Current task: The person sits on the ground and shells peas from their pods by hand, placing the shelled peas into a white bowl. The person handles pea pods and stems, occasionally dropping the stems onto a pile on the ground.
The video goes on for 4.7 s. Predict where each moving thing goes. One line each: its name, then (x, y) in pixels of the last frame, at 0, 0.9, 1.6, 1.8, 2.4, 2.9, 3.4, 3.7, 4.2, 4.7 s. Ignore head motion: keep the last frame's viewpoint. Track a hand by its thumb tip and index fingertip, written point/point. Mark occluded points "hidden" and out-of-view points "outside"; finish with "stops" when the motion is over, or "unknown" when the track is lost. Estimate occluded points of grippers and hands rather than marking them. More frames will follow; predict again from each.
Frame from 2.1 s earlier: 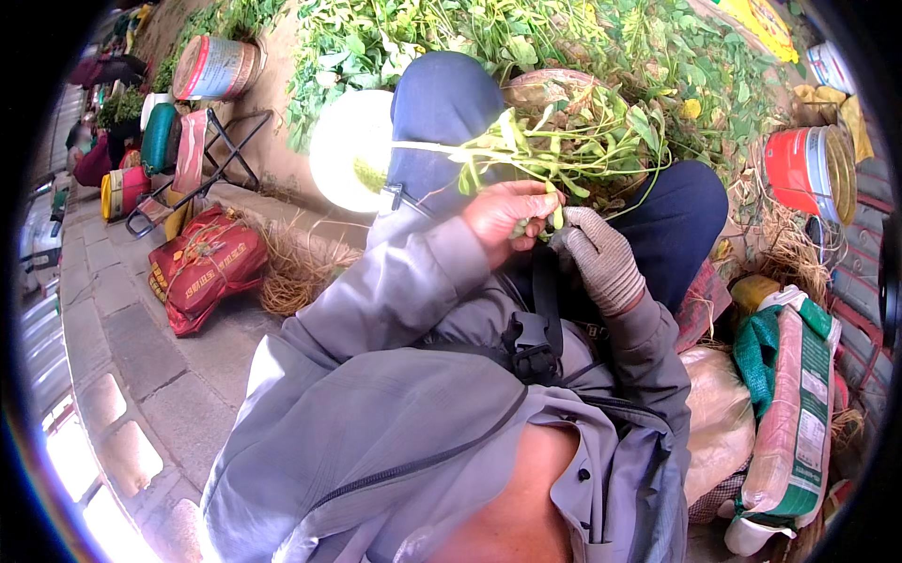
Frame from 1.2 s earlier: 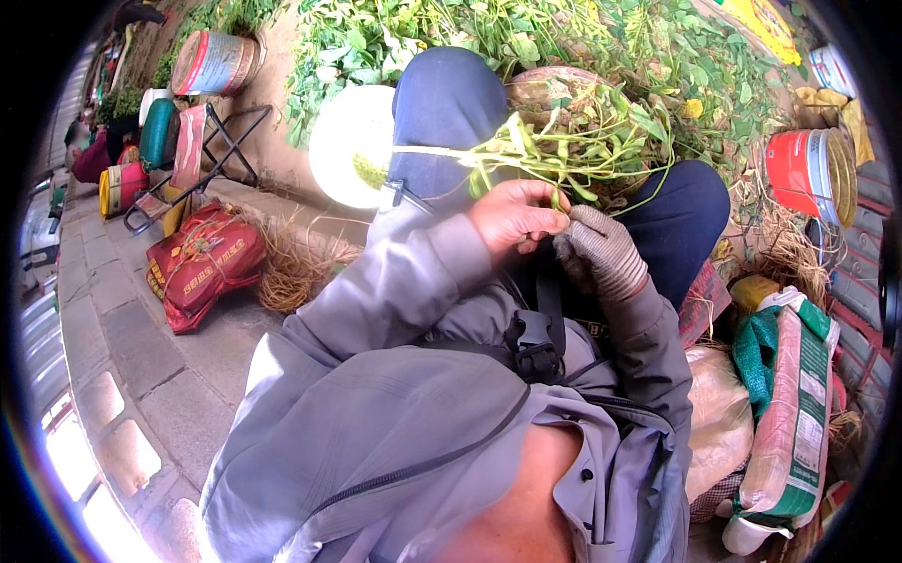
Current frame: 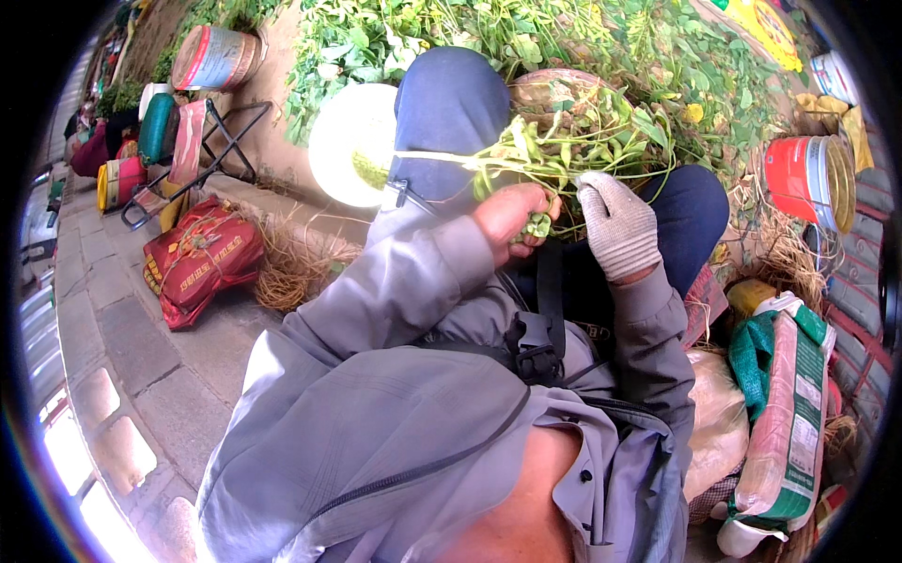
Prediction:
handful of shelled green peas: (536, 227) (530, 239) (539, 234) (537, 236) (536, 240) (536, 241) (536, 246) (535, 243) (534, 240) (533, 235)
left hand: (548, 205)/(554, 214) (545, 231)/(562, 217) (568, 188)/(574, 219) (572, 204)/(571, 214) (577, 220)/(579, 217) (577, 221)/(576, 221) (569, 234)/(572, 225) (562, 232)/(573, 222) (556, 230)/(575, 222) (566, 214)/(567, 217)
right hand: (586, 190)/(587, 179) (577, 171)/(575, 157) (582, 209)/(584, 194) (585, 221)/(587, 208) (577, 233)/(578, 229) (578, 234)/(576, 230) (571, 238)/(568, 238) (573, 237)/(569, 239) (579, 241)/(572, 240) (570, 237)/(576, 240)

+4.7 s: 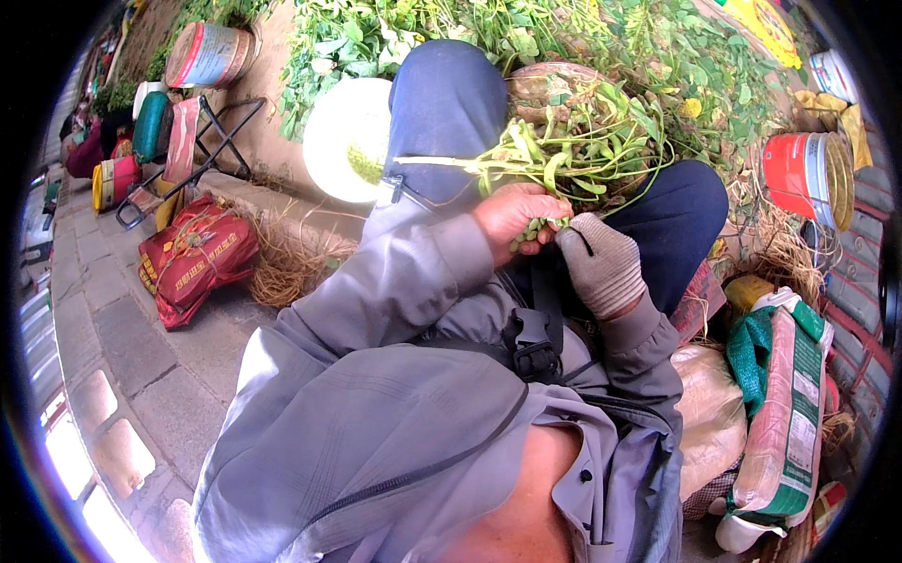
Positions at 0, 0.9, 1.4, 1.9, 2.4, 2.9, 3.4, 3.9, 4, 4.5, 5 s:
pea stalk with green pods: (544, 160) (543, 162) (548, 164) (545, 162) (532, 164) (522, 162) (560, 150) (561, 157) (562, 156) (568, 146) (531, 145)
handful of shelled green peas: (530, 231) (536, 233) (544, 234) (543, 233) (536, 240) (536, 241) (534, 245) (513, 259) (508, 261) (519, 243) (530, 224)
left hand: (564, 209)/(565, 212) (559, 213)/(565, 214) (554, 226)/(562, 227) (553, 227)/(563, 228) (553, 229)/(563, 233) (551, 232)/(566, 233) (543, 235)/(566, 231) (534, 249)/(550, 248) (531, 251)/(546, 254) (527, 260)/(557, 255) (547, 163)/(565, 203)
right hand: (568, 232)/(574, 236) (584, 205)/(583, 196) (569, 197)/(571, 200) (572, 188)/(576, 184) (538, 141)/(532, 125) (528, 149)/(536, 139) (609, 141)/(603, 137) (614, 145)/(607, 143) (615, 145)/(609, 141) (628, 138)/(621, 132) (574, 172)/(571, 158)

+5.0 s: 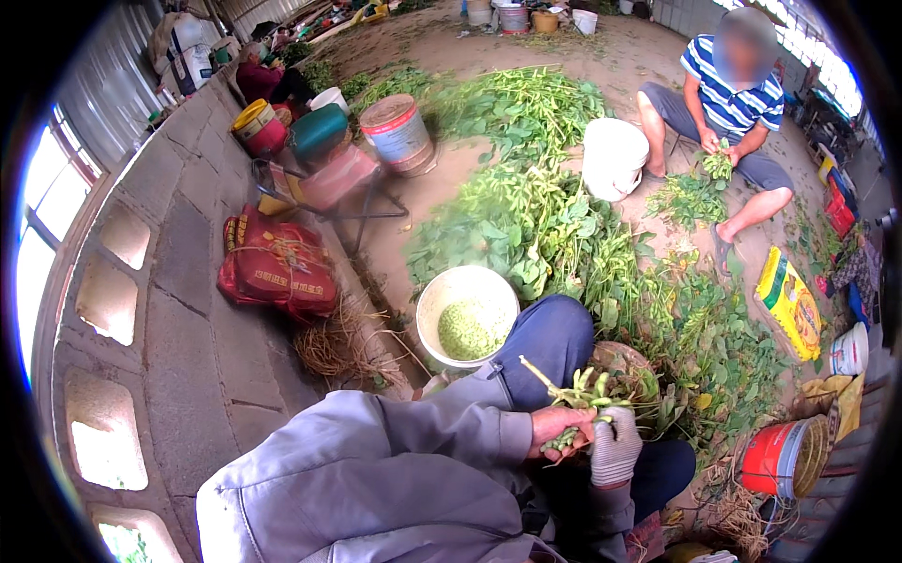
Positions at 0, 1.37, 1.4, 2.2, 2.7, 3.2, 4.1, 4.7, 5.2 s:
pea stalk with green pods: (589, 394) (590, 409) (590, 409) (584, 414) stops
handful of shelled green peas: (561, 441) (549, 444) (549, 445) (545, 447) (546, 447) (548, 446) (551, 444) (545, 447) (543, 454)
left hand: (593, 409)/(589, 437) (585, 431)/(577, 436) (585, 432)/(578, 436) (578, 441)/(579, 440) (581, 442)/(578, 446) (580, 448)/(580, 447) (572, 433)/(573, 444) (567, 441)/(569, 447) (557, 455)/(574, 454)
right hand: (605, 421)/(607, 412) (576, 443)/(587, 440) (576, 444)/(586, 442) (566, 458)/(564, 456) (575, 459)/(567, 463) (574, 453)/(562, 456) (593, 438)/(590, 437) stops

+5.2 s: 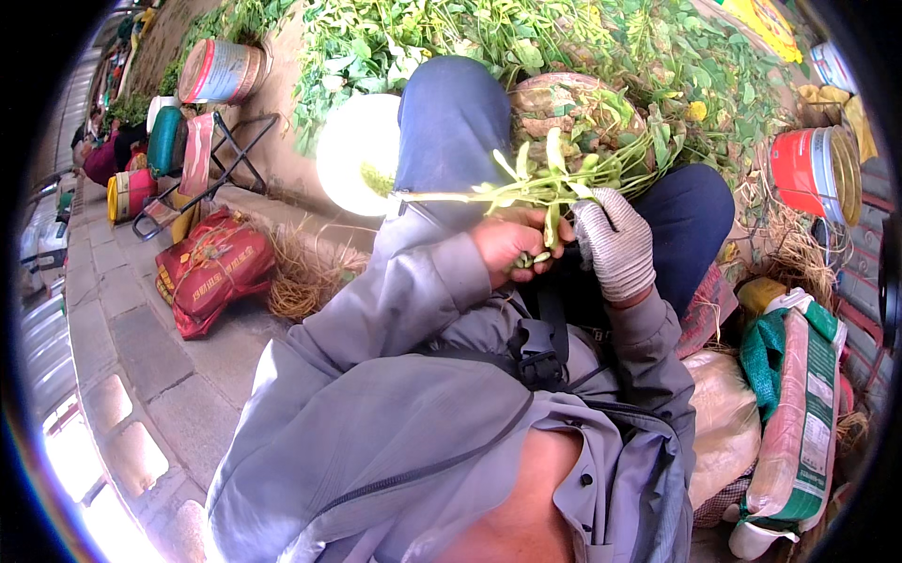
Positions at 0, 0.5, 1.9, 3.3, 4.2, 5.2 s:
left hand: (544, 254)/(567, 240) (558, 217)/(560, 245) (564, 229)/(563, 226) (555, 245)/(564, 235) (552, 209)/(571, 232) (563, 219)/(574, 233)
right hand: (582, 212)/(577, 210) (576, 208)/(577, 204) (564, 253)/(557, 241) (562, 250)/(561, 250) (598, 237)/(602, 221) (558, 240)/(563, 222)

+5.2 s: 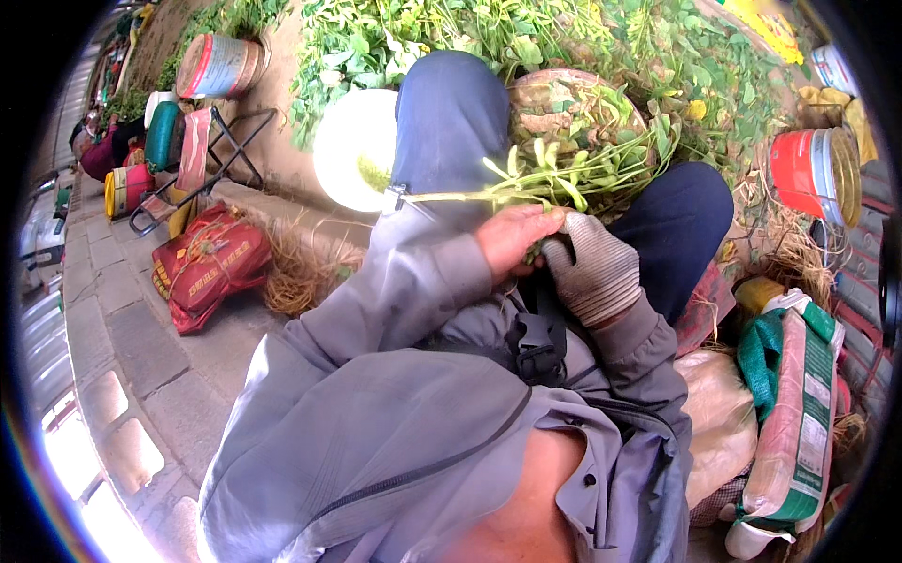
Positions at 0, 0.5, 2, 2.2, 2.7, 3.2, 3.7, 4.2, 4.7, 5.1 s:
pea stalk with green pods: (547, 180) (554, 187) (562, 187) (560, 186) (552, 188) (549, 187) (545, 184) (537, 180) (538, 168) (527, 163)
handful of shelled green peas: (533, 253) hidden (532, 261) (533, 259) (535, 258) hidden hidden hidden hidden (493, 267)
left hand: (561, 215)/(572, 230) (567, 223)/(575, 227) (566, 246)/(570, 239) (562, 246)/(568, 237) (547, 251)/(560, 241) (550, 256)/(561, 248) (536, 255)/(552, 254) (520, 248)/(542, 255) (510, 238)/(531, 231) (504, 262)/(530, 257)
right hand: (556, 236)/(561, 218) (561, 234)/(569, 229) (571, 250)/(569, 250) (584, 235)/(581, 235) (585, 213)/(585, 208) (607, 158)/(613, 143) (604, 160)/(607, 155) (592, 156)/(595, 150) (593, 191)/(594, 180) (571, 203)/(571, 194)

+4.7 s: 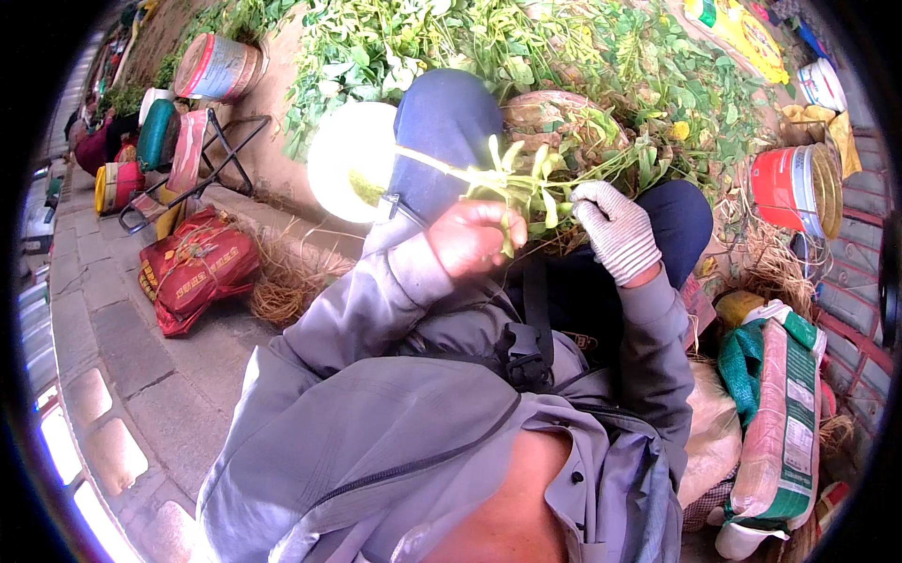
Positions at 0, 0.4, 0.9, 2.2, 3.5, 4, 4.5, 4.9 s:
pea stalk with green pods: (527, 183) (516, 179) (523, 180) (531, 199) (533, 205) (527, 209) (527, 214) (525, 199)
handful of shelled green peas: hidden (484, 276) (518, 250) (516, 259) (532, 263) (530, 262) (528, 262) (523, 259)
left hand: (500, 248)/(520, 242) (494, 271)/(519, 266) (544, 210)/(543, 239) (554, 238)/(553, 234) (545, 249)/(554, 247) (545, 251)/(552, 251) (543, 251)/(550, 245) (538, 256)/(555, 242)
right hand: (578, 206)/(579, 196) (557, 217)/(557, 209) (554, 223)/(556, 213) (554, 271)/(544, 270) (604, 198)/(596, 189) (556, 185)/(547, 171) (561, 199)/(548, 182) (574, 189)/(578, 176)

